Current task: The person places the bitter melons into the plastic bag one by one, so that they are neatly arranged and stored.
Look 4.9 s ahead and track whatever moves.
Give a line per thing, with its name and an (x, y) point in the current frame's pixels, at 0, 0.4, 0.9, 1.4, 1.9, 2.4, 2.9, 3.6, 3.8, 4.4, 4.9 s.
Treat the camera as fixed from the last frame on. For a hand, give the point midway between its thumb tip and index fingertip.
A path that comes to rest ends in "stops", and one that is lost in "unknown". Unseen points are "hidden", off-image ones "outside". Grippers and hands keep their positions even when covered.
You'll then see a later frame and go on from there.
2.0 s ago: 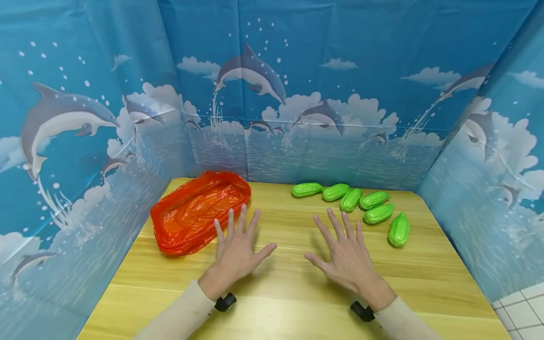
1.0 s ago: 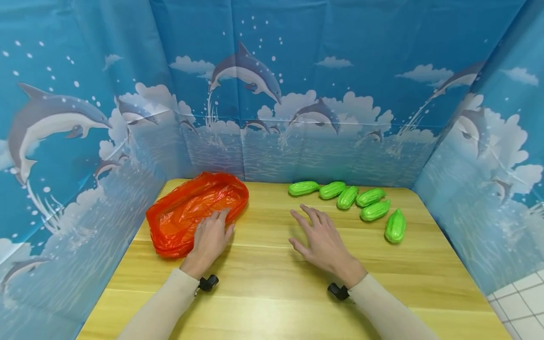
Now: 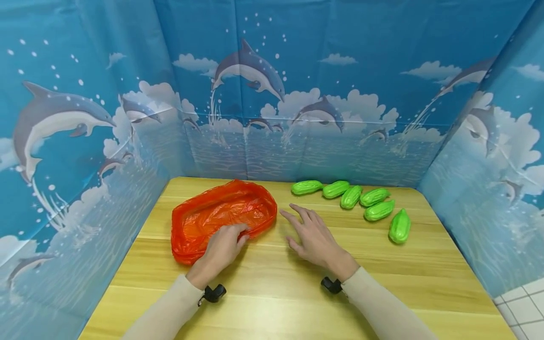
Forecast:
red plastic bag: (223, 219) (236, 223) (249, 227) (266, 233) (276, 235) (282, 235) (293, 235) stops
left hand: (259, 234) (271, 244) (282, 249) (259, 225) (241, 223) (252, 227) stops
right hand: (292, 224) (291, 220) (305, 220) (322, 220) (335, 224) (334, 231) (344, 226) (398, 210) (403, 211) (407, 215) (411, 212)

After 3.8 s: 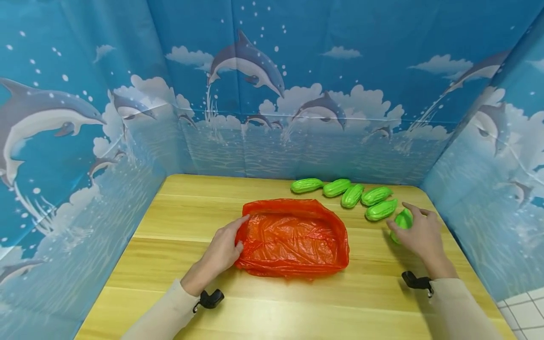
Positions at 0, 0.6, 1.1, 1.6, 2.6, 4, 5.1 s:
green bitter melon: (402, 224) (403, 226) (405, 223) (396, 216) (355, 211) (288, 220) (264, 233)
right hand: (406, 212) (410, 215) (414, 212) (402, 205) (360, 199) (291, 205) (268, 219)

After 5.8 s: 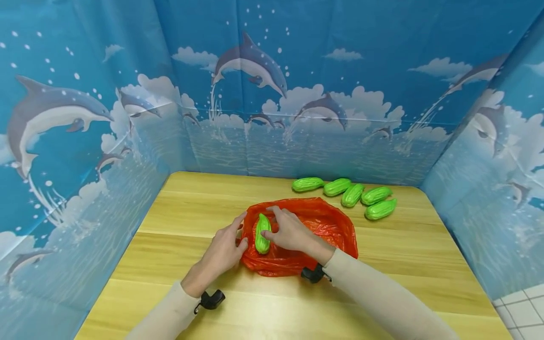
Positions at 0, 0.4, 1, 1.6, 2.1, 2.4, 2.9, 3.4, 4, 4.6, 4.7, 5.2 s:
right hand: (272, 222) (283, 217) (310, 191) (348, 181) (354, 189) (355, 191) (355, 194) (352, 198) (355, 193) (356, 192) (357, 191) (359, 185)

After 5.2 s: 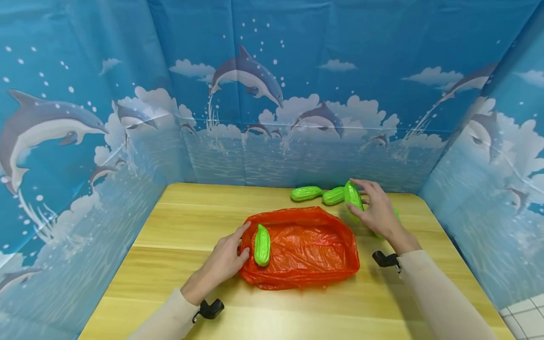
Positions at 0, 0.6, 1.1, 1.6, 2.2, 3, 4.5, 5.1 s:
green bitter melon: (353, 199) (346, 199) (333, 205) (319, 216) (306, 222) (292, 231) (283, 240) (277, 245)
right hand: (358, 193) (351, 195) (338, 199) (321, 208) (307, 215) (293, 224) (285, 229) (283, 232)

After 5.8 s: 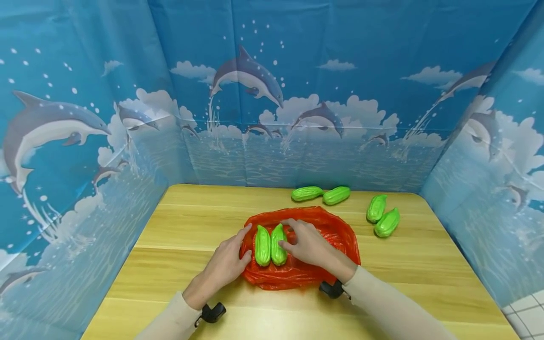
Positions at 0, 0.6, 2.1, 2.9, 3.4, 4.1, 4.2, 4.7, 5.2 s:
right hand: (288, 233) (303, 230) (371, 202) (381, 202) (382, 203) (380, 201) (379, 201) (375, 201) (373, 200)

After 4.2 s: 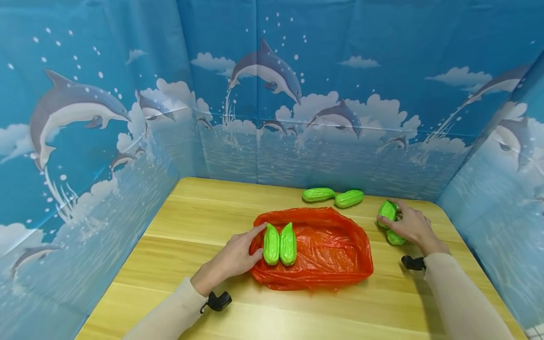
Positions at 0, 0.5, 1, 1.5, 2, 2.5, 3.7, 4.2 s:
green bitter melon: (388, 212) (384, 212) (383, 209) (378, 207) (371, 208) (364, 211) (339, 218) (326, 228)
right hand: (394, 206) (389, 206) (387, 204) (383, 203) (377, 203) (369, 204) (345, 205) (330, 216)

